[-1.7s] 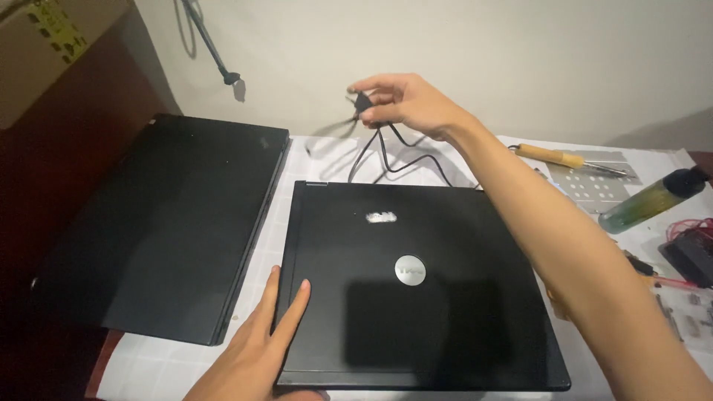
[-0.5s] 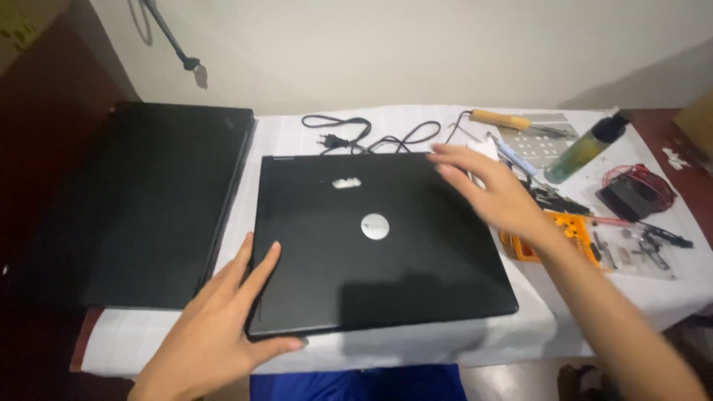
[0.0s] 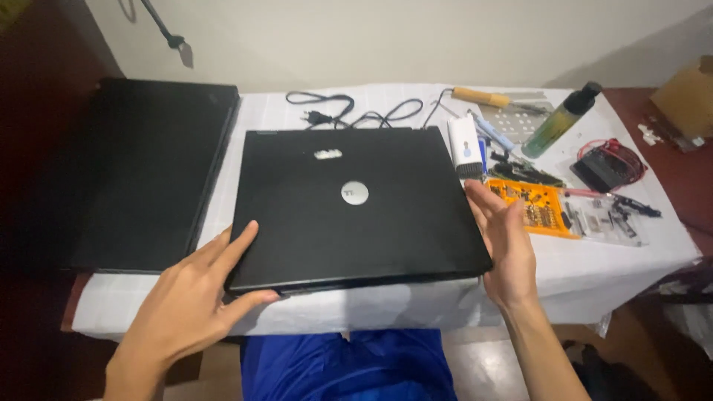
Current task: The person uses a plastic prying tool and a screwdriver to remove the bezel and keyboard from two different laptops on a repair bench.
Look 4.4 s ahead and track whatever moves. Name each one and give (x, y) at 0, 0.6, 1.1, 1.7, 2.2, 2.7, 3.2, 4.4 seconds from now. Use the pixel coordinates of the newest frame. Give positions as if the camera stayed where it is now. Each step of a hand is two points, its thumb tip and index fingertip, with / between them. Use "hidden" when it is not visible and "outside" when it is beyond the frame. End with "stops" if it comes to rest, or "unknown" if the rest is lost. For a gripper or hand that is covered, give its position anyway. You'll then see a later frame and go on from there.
Dell laptop screen lid: (356, 203) (361, 165) (360, 117) (358, 51) (351, 49) (350, 34) (351, 36) (351, 23)
Dell laptop keyboard base: (362, 284) (362, 284) (362, 284) (362, 284) (362, 284) (362, 284) (362, 284) (346, 201)
left hand: (273, 297)/(253, 224) (245, 226)/(229, 171) unknown
right hand: (522, 203)/(470, 184) (525, 194)/(466, 182) (515, 196)/(460, 191) (506, 193)/(457, 188) (501, 190)/(457, 185) (495, 187)/(460, 182) (499, 190)/(465, 184) (457, 230)/(446, 207)

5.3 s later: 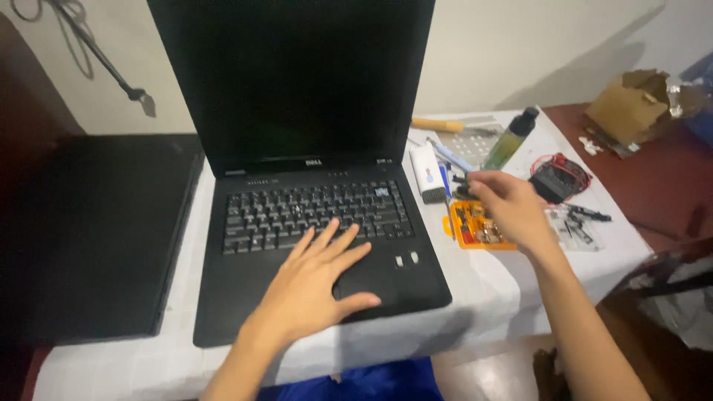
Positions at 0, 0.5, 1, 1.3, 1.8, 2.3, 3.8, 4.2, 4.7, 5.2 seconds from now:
blue-handled screwdriver: (444, 180) (441, 174) (428, 166) (375, 200) (416, 194) (313, 112) (430, 130) (426, 136) (431, 146) (433, 154)
left hand: (381, 303)/(370, 246) (380, 304)/(369, 247) (323, 239)/(298, 224) (289, 234)/(280, 220) (288, 234)/(276, 221) (284, 235)/(286, 223) (196, 122)/(211, 132) stops
right hand: (472, 186)/(466, 177) (443, 187)/(452, 172) (420, 184)/(423, 166) (376, 212)/(374, 194) (396, 192)/(389, 186) (282, 125)/(283, 125) (414, 120)/(416, 137) (410, 134)/(414, 145) (415, 140)/(421, 149) (415, 145)/(425, 152)

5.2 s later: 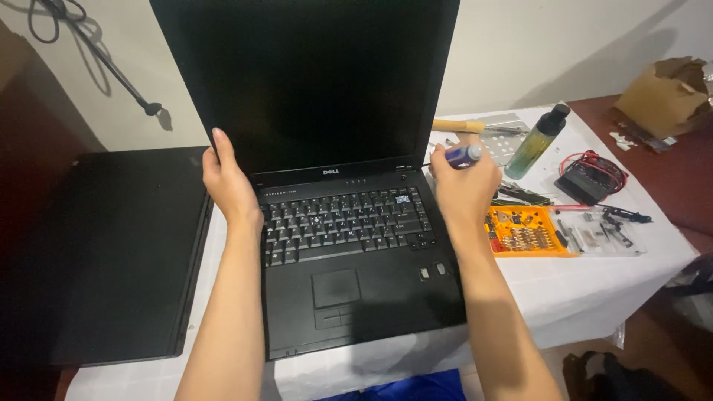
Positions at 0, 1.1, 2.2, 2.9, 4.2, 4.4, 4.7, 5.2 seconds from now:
blue-handled screwdriver: (460, 157) (454, 210) (457, 213) (458, 220) (455, 206) (451, 214) (447, 213) (455, 215)
right hand: (440, 148)/(451, 156) (423, 203)/(419, 193) (428, 206)/(426, 202) (446, 209)/(426, 209) (435, 200)/(427, 191) (438, 210)/(421, 203) (413, 211)/(414, 196) (433, 204)/(433, 200)

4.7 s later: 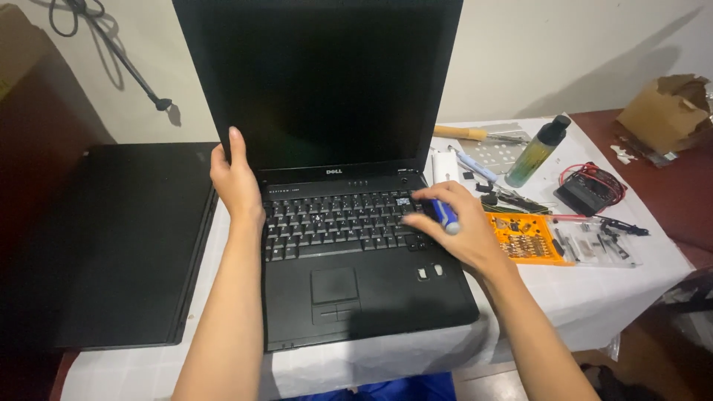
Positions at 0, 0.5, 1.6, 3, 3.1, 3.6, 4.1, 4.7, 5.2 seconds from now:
Dell laptop screen lid: (325, 80) (323, 81) (322, 82) (323, 83) (325, 82) (314, 176) (308, 218) (298, 236) (326, 276)
blue-handled screwdriver: (444, 214) (453, 217) (415, 200) (438, 139) (437, 139) (489, 200) (444, 229) (485, 226) (476, 179)
left hand: (231, 131)/(238, 142) (232, 131)/(238, 143) (233, 131)/(239, 141) (225, 132)/(237, 145) (222, 128)/(234, 140) (182, 209)/(174, 257) (205, 238)/(186, 269) (349, 277)/(326, 231) (348, 276)/(347, 246)
right hand: (412, 211)/(413, 197) (432, 206)/(432, 201) (422, 186)/(410, 183) (428, 162)/(426, 145) (428, 158)/(431, 140) (449, 208)/(458, 212) (419, 240)/(437, 248) (469, 186)/(441, 213) (475, 130)/(456, 183)

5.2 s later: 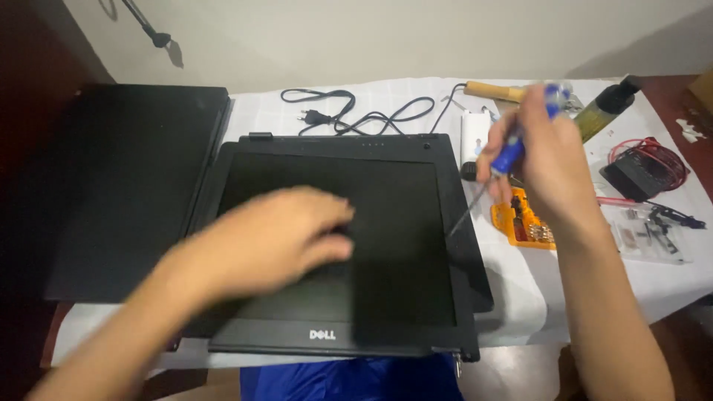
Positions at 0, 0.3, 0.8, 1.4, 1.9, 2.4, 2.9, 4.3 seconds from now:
Dell laptop screen lid: (332, 239) (315, 242) stops
blue-handled screwdriver: (517, 147) (489, 63) (462, 56) (474, 74) (471, 81) (472, 83) (478, 64) (461, 84)
left hand: (353, 248)/(355, 214) (447, 154)/(445, 138) (441, 137)/(442, 135) (442, 138)/(441, 145) (453, 129)/(450, 138) (453, 132)/(452, 139) (447, 135)/(444, 140) (446, 131)/(441, 126)
right hand: (527, 84)/(490, 151) (452, 50)/(458, 99) (430, 50)/(443, 96) (447, 63)/(453, 103) (440, 70)/(450, 108) (443, 77)/(450, 113) (455, 64)/(452, 100) (457, 94)/(444, 81)

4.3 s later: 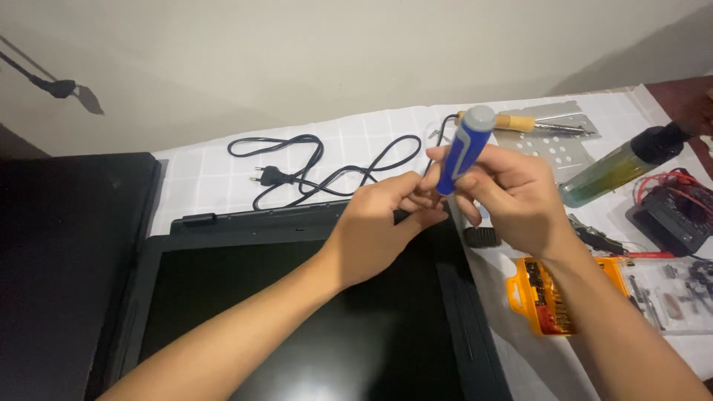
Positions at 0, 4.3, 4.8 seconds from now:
Dell laptop screen lid: (295, 317) (300, 315) (326, 308)
blue-handled screwdriver: (462, 154) (452, 86) (492, 96)
left hand: (445, 212)/(437, 206) outside/(281, 304) (343, 373)/(327, 280)
right hand: (458, 168)/(437, 149) (429, 123)/(422, 97) (463, 127)/(462, 116)

